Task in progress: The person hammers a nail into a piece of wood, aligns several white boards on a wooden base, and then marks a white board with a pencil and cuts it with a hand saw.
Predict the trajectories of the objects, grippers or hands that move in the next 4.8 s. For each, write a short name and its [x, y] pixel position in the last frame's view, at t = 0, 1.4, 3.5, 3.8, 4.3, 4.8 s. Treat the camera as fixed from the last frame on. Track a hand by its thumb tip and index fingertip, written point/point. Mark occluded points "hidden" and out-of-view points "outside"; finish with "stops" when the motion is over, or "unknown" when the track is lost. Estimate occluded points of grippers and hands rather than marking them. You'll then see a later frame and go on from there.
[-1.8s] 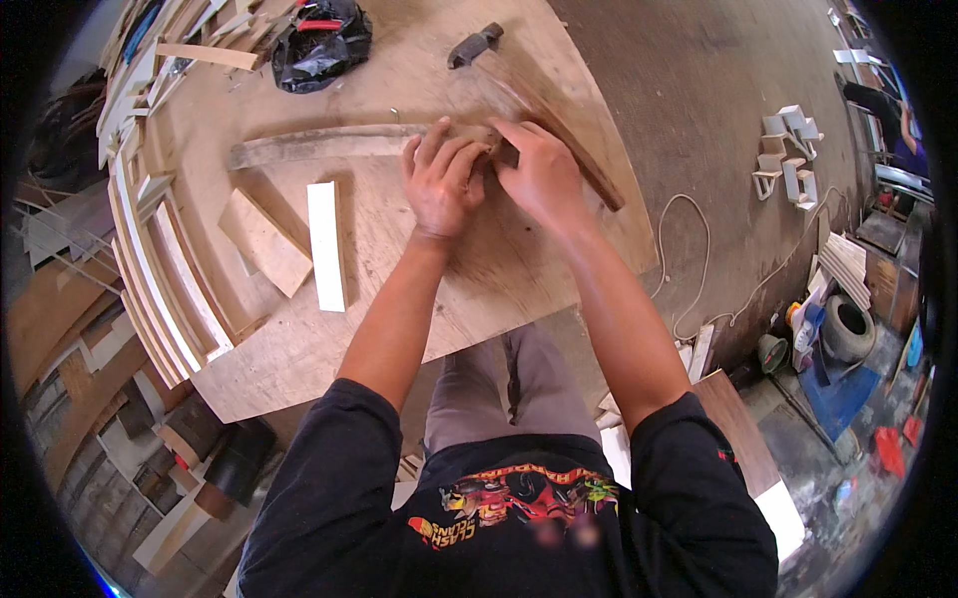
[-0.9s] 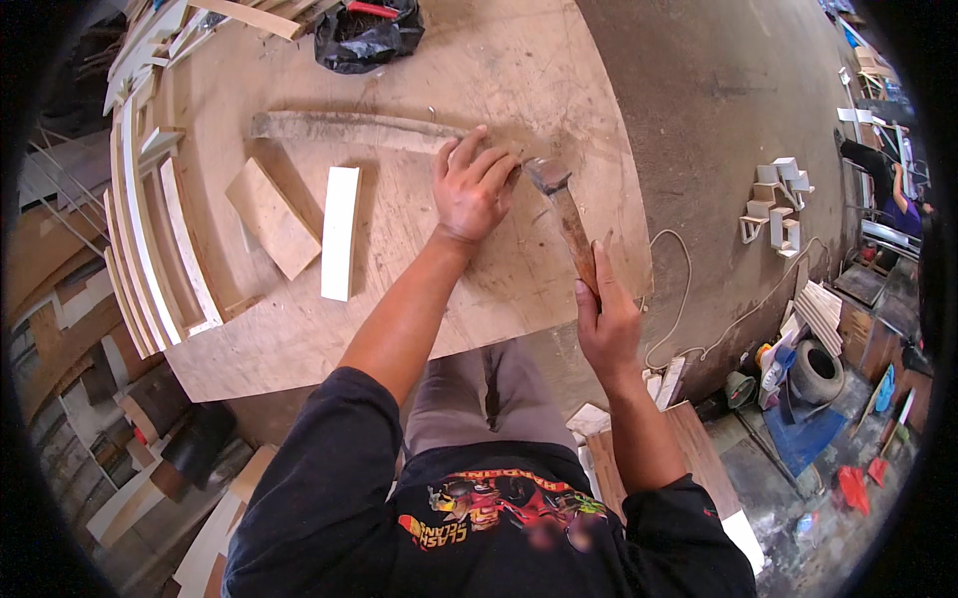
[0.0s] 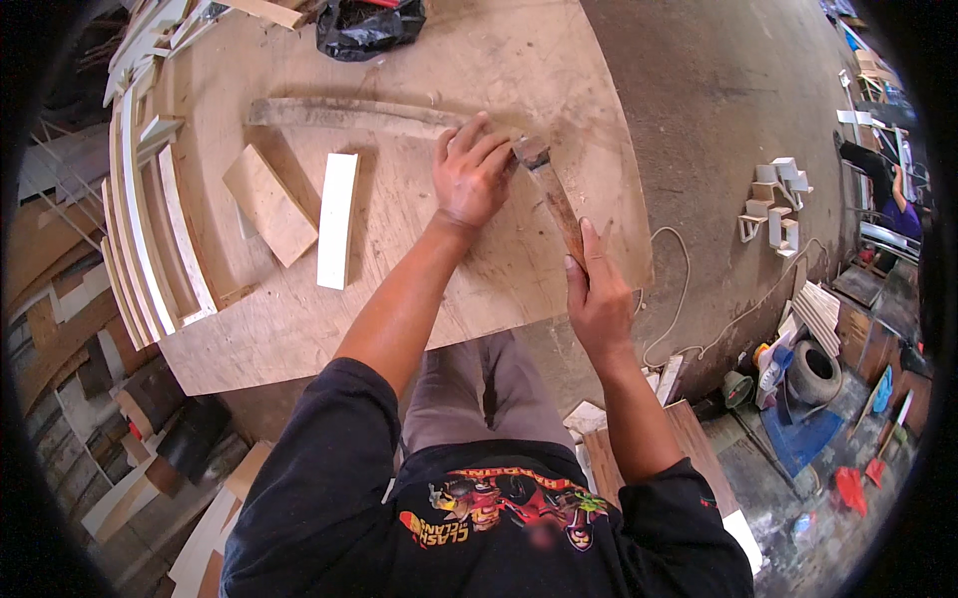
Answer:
wooden-handled hammer: [564, 217] [568, 215] [573, 222] [557, 216] [599, 200] [564, 187]
long weathered grey-brown plank: [383, 117] [385, 116] [387, 116] [386, 113] [385, 116] [398, 99]
left hand: [510, 158]/[513, 146] [496, 96]/[481, 64] [488, 97]/[482, 65] [491, 97]/[482, 65] [489, 114]/[469, 113] [500, 61]/[470, 97]
right hand: [574, 263]/[587, 221] [573, 264]/[593, 224] [564, 267]/[584, 230] [565, 262]/[584, 223] [596, 247]/[615, 211] [567, 230]/[582, 195]

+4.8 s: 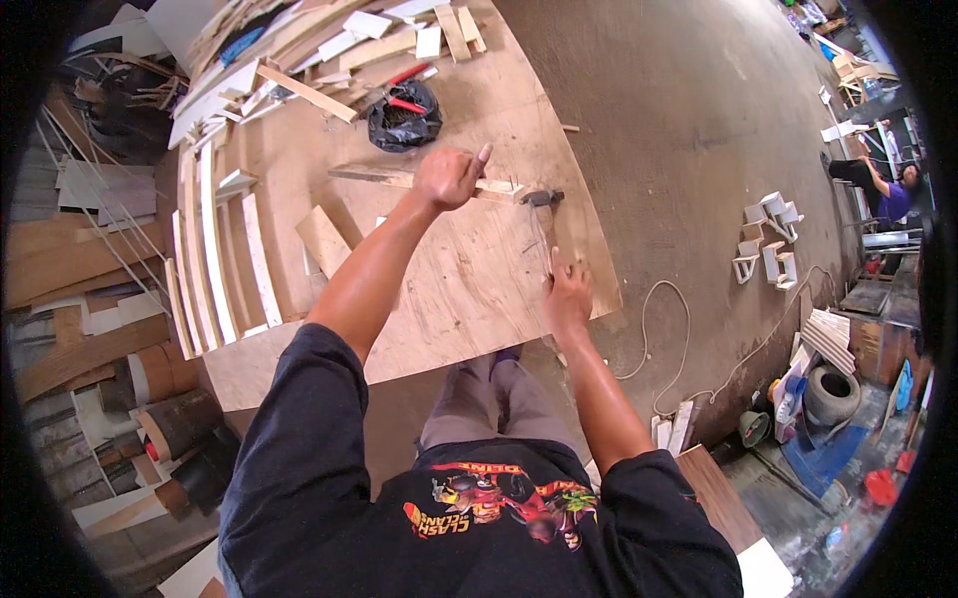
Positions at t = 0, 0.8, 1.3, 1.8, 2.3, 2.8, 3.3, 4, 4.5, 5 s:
wooden-handled hammer: [545, 239] [540, 272] [540, 272] [540, 272] [543, 244] [548, 235] [387, 280] [390, 305] [469, 277] [445, 308]
long weathered grey-brown plank: [424, 179] [315, 293] [283, 365] [211, 313] [298, 173] [281, 129] [246, 104] [218, 150] [254, 260] [264, 311]
left hand: [487, 151]/[471, 178] [371, 245]/[379, 270] [291, 339]/[315, 354] [222, 308]/[260, 298] [305, 191]/[350, 183] [328, 139]/[354, 157] [305, 130]/[311, 138] [264, 197]/[276, 210] [257, 301]/[283, 303] [270, 336]/[301, 336]
right hand: [552, 273]/[559, 244] [403, 310]/[390, 307] [278, 413]/[281, 397] [318, 426]/[310, 418] [519, 270]/[548, 254] [544, 261]/[560, 243] [430, 313]/[436, 263] [422, 324]/[437, 285] [485, 302]/[491, 264] [352, 348]/[363, 344]

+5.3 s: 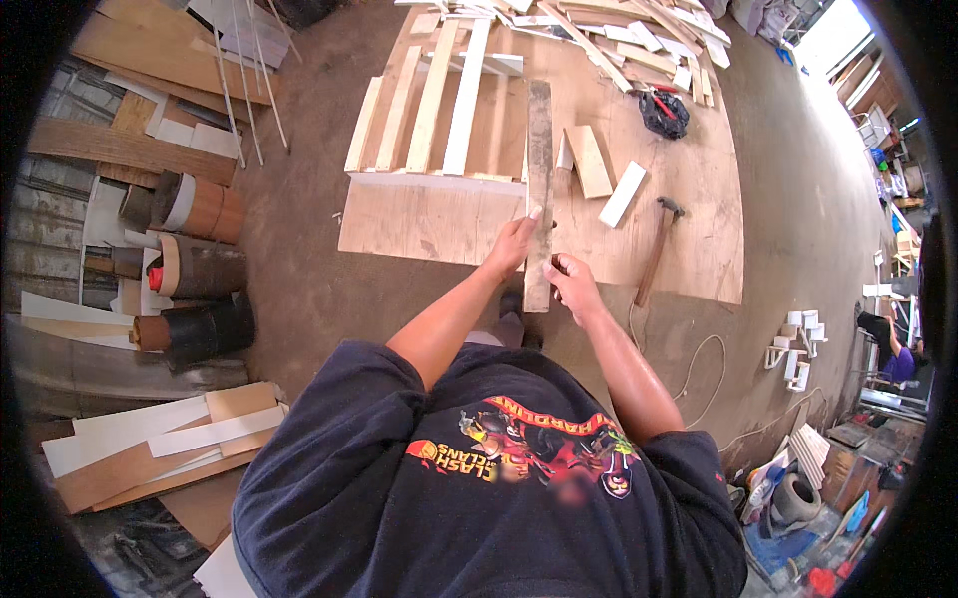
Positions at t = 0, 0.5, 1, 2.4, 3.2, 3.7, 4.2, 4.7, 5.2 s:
long weathered grey-brown plank: [540, 191] [516, 157] [509, 108] [505, 122] [508, 121] [506, 120] [508, 121] [504, 120] [504, 114]
left hand: [536, 212]/[545, 225] [504, 208]/[511, 207] [492, 196]/[491, 193] [495, 198]/[490, 196] [498, 199]/[489, 188] [502, 199]/[492, 186] [481, 158]/[475, 159] [503, 136]/[497, 135] [508, 135]/[500, 137]
right hand: [544, 263]/[540, 270] [518, 216]/[516, 227] [512, 156]/[512, 168] [507, 165]/[511, 172] stops

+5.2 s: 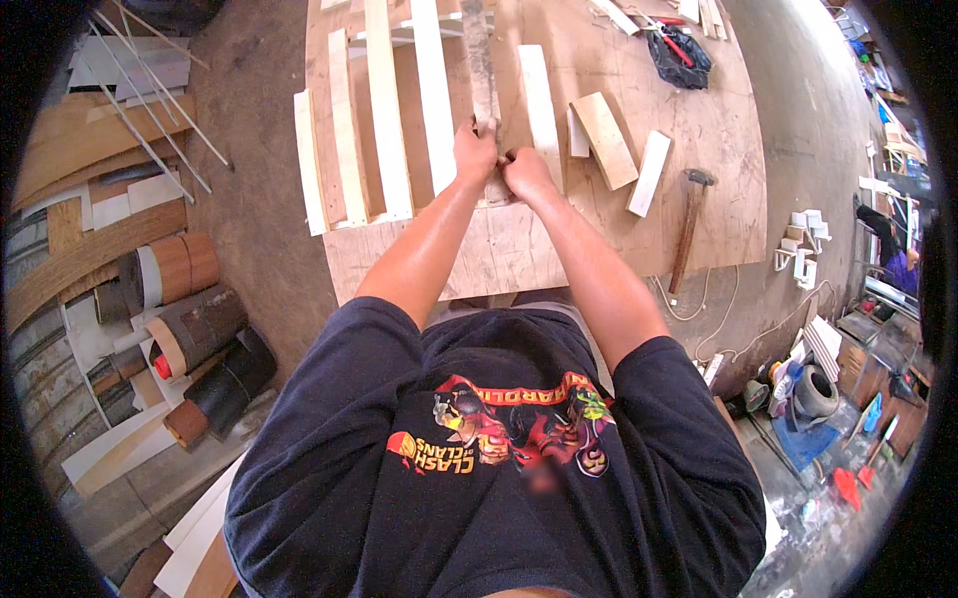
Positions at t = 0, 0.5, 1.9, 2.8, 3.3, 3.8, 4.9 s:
left hand: [496, 121]/[483, 120] [510, 119]/[491, 134] [510, 120]/[498, 126] [511, 121]/[498, 128] [507, 119]/[497, 129] [505, 120]/[496, 131] [501, 117]/[494, 137]
right hand: [503, 160]/[506, 169] [509, 166]/[508, 166] [504, 160]/[509, 168] [539, 160]/[545, 161] [606, 189]/[610, 190] [608, 195]/[613, 194] [679, 229]/[694, 233]

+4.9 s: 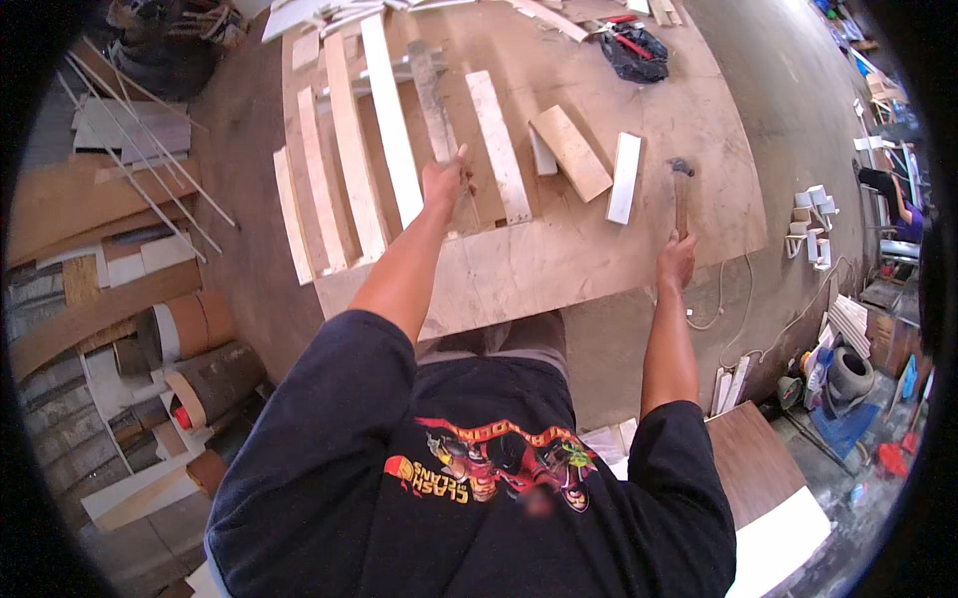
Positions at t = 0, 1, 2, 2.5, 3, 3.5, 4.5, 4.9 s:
wooden-handled hammer: [681, 209] [494, 258] [496, 249] [498, 266] [501, 261] [490, 268] [475, 263] [469, 263]
left hand: [466, 149]/[465, 170] [478, 147]/[470, 158] [478, 146]/[470, 157] [479, 146]/[470, 158] [479, 147]/[470, 157] [477, 146]/[472, 157] [486, 145]/[477, 154] [487, 145]/[478, 154]
right hand: [672, 233]/[689, 234] [532, 306]/[532, 267] [527, 302]/[531, 262] [530, 311]/[529, 272] [526, 308]/[528, 271] [525, 316]/[523, 278] [521, 316]/[518, 276] [516, 314]/[512, 274]

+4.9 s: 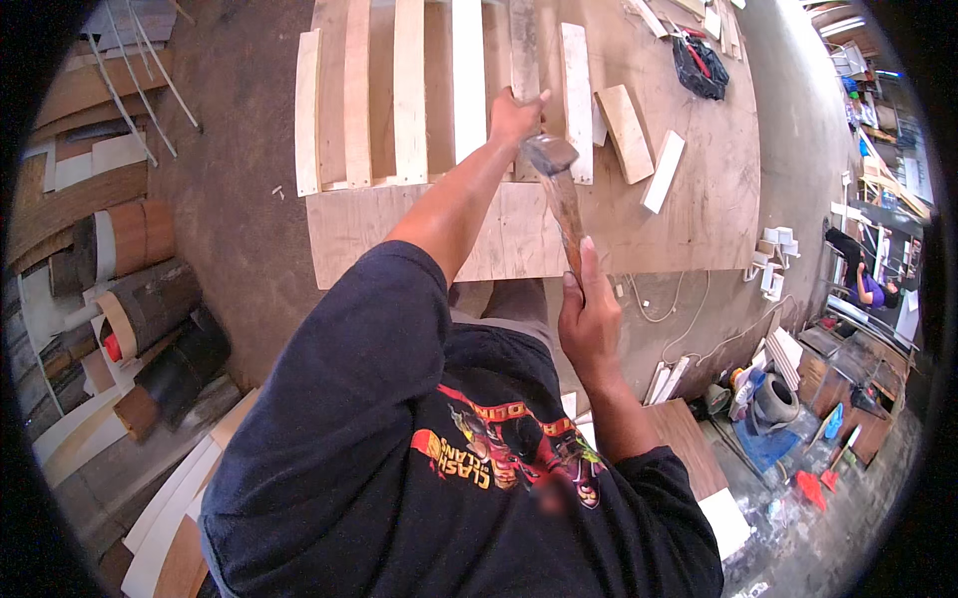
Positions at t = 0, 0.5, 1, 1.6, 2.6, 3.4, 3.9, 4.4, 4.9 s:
wooden-handled hammer: [566, 212] [551, 227] [553, 221] [549, 226] [559, 218] [609, 217] [633, 166] [681, 139] [688, 153]
wide tan wooden block: [626, 133] [626, 133] [626, 133] [626, 133] [626, 133] [626, 133] [652, 102] [687, 80] [687, 80]
short white board: [663, 170] [663, 170] [663, 170] [663, 170] [663, 170] [663, 170] [663, 170] [701, 129] [704, 134]
small white wood offcut: [599, 124] [599, 124] [599, 124] [599, 124] [599, 124] [599, 124] [599, 124] [575, 125] [625, 121]
left hand: [550, 95]/[531, 100] [549, 94]/[531, 98] [550, 92]/[531, 95] [549, 95]/[529, 98] [542, 94]/[524, 96] [544, 138]/[504, 99] [590, 172]/[583, 135] [610, 150]/[569, 118] [539, 161]/[525, 142]
right hand: [567, 275]/[582, 234] [559, 278]/[571, 240] [560, 272]/[569, 235] [554, 275]/[568, 241] [561, 269]/[575, 232] [606, 245]/[621, 235] [624, 196]/[640, 182] [670, 165]/[685, 153] [583, 134]/[590, 110]

